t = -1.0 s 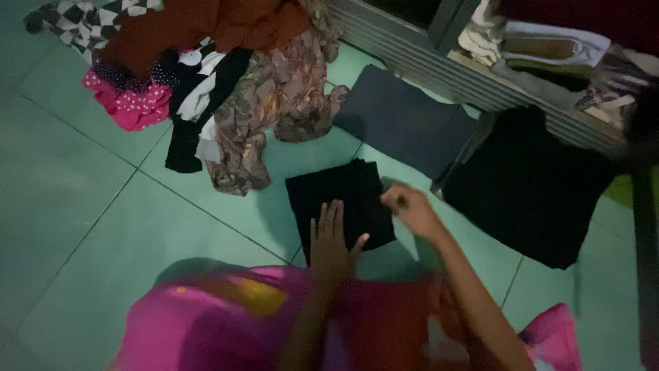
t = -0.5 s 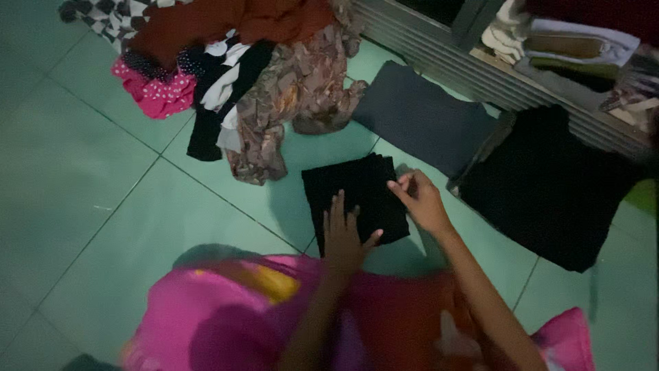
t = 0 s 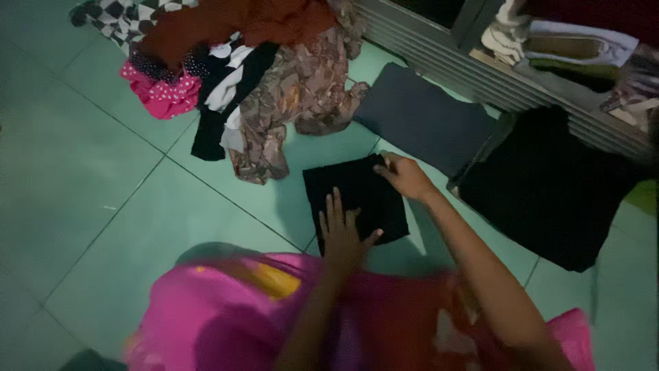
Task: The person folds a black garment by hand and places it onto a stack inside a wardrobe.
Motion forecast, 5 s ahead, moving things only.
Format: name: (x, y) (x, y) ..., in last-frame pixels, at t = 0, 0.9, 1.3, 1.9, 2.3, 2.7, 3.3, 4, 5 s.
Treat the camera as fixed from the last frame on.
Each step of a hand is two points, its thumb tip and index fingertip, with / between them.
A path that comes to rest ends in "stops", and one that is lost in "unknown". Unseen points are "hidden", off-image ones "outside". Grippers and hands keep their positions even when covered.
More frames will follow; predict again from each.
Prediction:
folded black garment: (356, 202) (372, 187) (397, 224) (379, 219) (378, 216) (383, 226) (377, 226) (410, 210) (520, 202)
left hand: (383, 230)/(356, 206) (379, 198)/(365, 176) (359, 245)/(349, 218) (335, 193)/(329, 189) (363, 239)/(344, 239) (343, 253)/(329, 233) (331, 252)/(323, 244) (396, 207)/(369, 170) (517, 172)/(525, 162)
right hand: (376, 165)/(387, 169) (424, 229)/(407, 232) (423, 223)/(419, 224) (413, 217)/(427, 211) (401, 227)/(424, 228) (411, 235)/(420, 239) (406, 237)/(410, 242) (447, 216)/(433, 221) (568, 219)/(587, 224)

